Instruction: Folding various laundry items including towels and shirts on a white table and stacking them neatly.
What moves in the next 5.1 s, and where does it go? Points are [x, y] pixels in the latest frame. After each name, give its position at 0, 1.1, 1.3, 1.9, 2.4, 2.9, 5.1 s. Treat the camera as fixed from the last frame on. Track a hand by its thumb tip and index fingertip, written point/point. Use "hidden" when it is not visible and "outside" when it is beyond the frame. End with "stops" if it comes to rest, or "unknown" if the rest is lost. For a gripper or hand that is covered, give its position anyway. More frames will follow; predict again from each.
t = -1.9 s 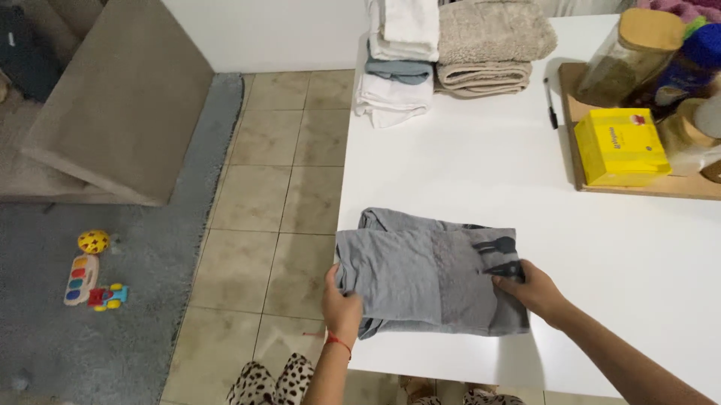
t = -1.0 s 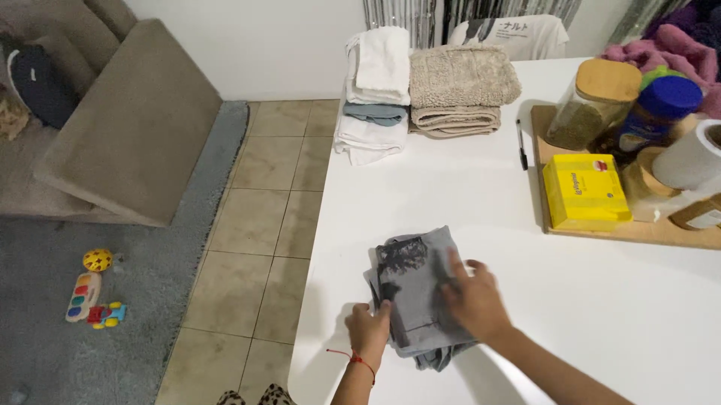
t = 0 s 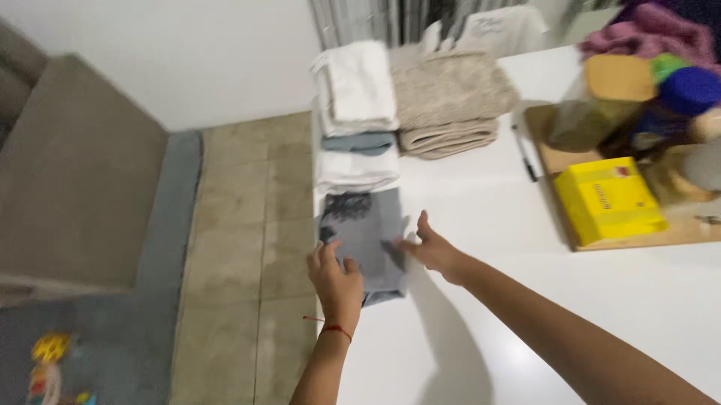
left hand: [346, 264]/[340, 244] outside outside outside outside outside unknown
right hand: [398, 241]/[427, 212] outside outside unknown

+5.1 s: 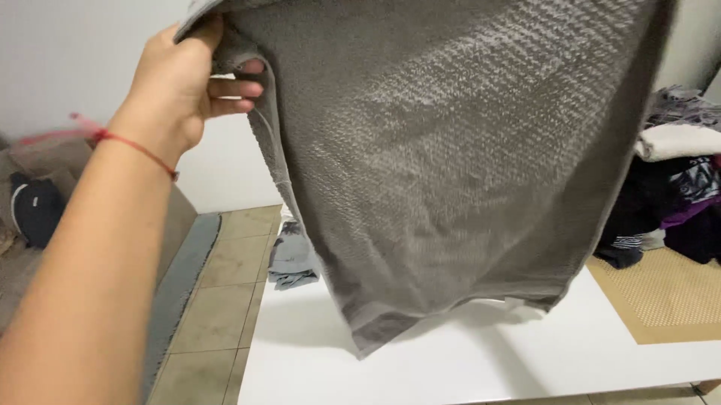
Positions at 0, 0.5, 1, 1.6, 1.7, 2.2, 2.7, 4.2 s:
gray textured towel: [445, 163] [444, 158] [444, 166] [427, 290] [427, 307] [431, 321] stops
left hand: [225, 30]/[240, 39] [237, 69]/[238, 59] [265, 65]/[267, 64] [318, 230]/[317, 232] [324, 245]/[323, 248] [347, 289]/[347, 288] [363, 316]/[367, 310] [346, 327]/[338, 322]

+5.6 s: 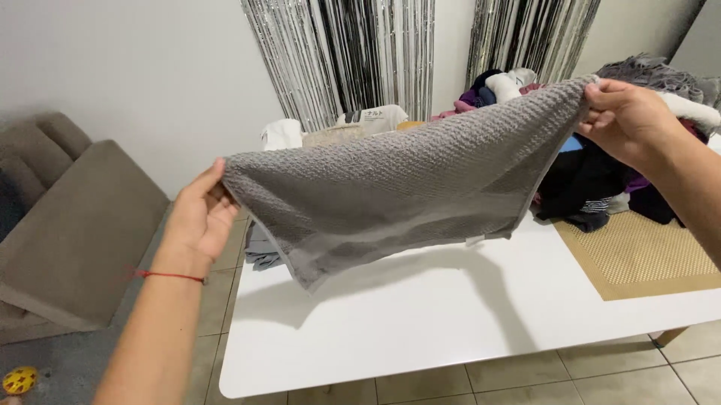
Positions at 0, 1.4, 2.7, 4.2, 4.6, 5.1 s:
gray textured towel: [406, 191] [438, 231] [439, 284] [434, 289] [435, 294] [431, 299]
left hand: [221, 164]/[233, 165] [264, 178]/[255, 177] [365, 343]/[358, 321] [346, 403]/[345, 363] [332, 387]/[340, 393] [330, 396]/[339, 400]
right hand: [582, 92]/[589, 92] [635, 149]/[629, 133] [548, 298]/[560, 301] [571, 369]/[552, 357] [572, 356]/[551, 346] [558, 348]/[550, 348]

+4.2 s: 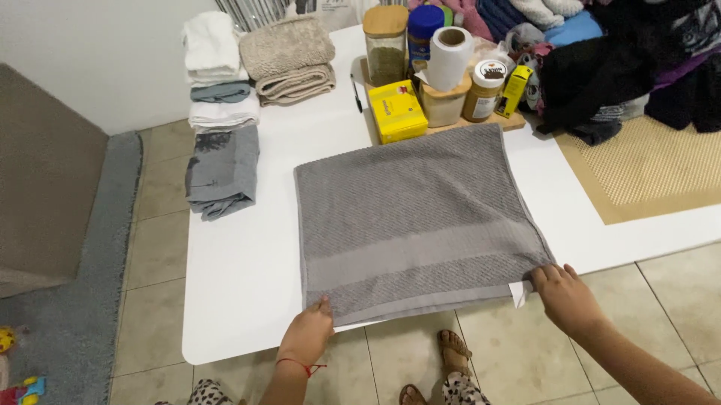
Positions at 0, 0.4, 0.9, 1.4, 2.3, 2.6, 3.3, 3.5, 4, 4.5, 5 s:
gray textured towel: [417, 225] [418, 230] [414, 235] [411, 229] [409, 214] [408, 215] [407, 212] [410, 218] [361, 236] [357, 244] [357, 244]
left hand: [330, 346]/[326, 308] [315, 331]/[323, 336] [313, 339]/[323, 342] [317, 325]/[297, 324] [357, 219]/[352, 198] [365, 220]/[350, 200] [318, 227]/[292, 219] [310, 241]/[288, 245] [313, 257]/[311, 270] [331, 259]/[320, 278] [310, 266]/[317, 277]
right hand: [556, 296]/[539, 285] [558, 283]/[537, 274] [546, 278]/[537, 277] [575, 256]/[567, 255] [434, 197]/[434, 181] [431, 202]/[421, 182] [486, 176]/[515, 158] [489, 193]/[510, 191] [373, 227]/[384, 215] [403, 215]/[404, 205] [380, 226]/[393, 221]

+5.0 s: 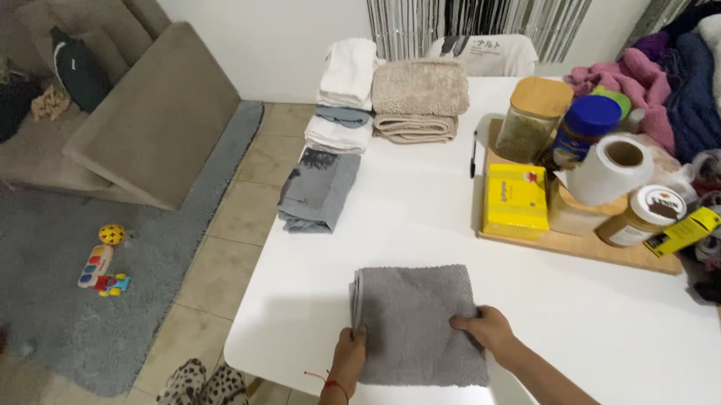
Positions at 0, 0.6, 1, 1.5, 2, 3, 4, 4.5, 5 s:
gray textured towel: [417, 324] [401, 190] [402, 183] [408, 175] stops
left hand: [361, 325]/[364, 337] [353, 200]/[351, 185] [377, 212]/[371, 186] [396, 175]/[398, 157] [667, 107]/[685, 79] outside outside outside outside/[654, 390]
right hand: [450, 320]/[465, 314] [432, 189]/[456, 183] [412, 205]/[434, 183] [544, 169]/[554, 143] outside outside unknown

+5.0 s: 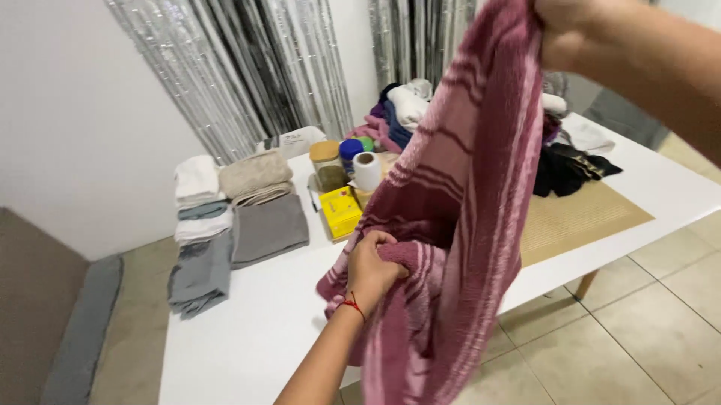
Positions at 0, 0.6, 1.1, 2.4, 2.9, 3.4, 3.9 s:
pink striped towel: [451, 231] [408, 319] [397, 333] [429, 326] [391, 328] [382, 341] [340, 295]
left hand: [404, 271]/[394, 245] [375, 248]/[362, 241] [381, 271]/[352, 248] [398, 210]/[379, 206] [363, 237]/[340, 209] [351, 268]/[331, 243] [273, 179]/[240, 182]
right hand: [502, 26]/[509, 19] [374, 249]/[374, 241] [368, 252]/[372, 256] [392, 194]/[363, 185] [378, 235]/[346, 207] [354, 275]/[308, 235] [404, 308]/[392, 277]

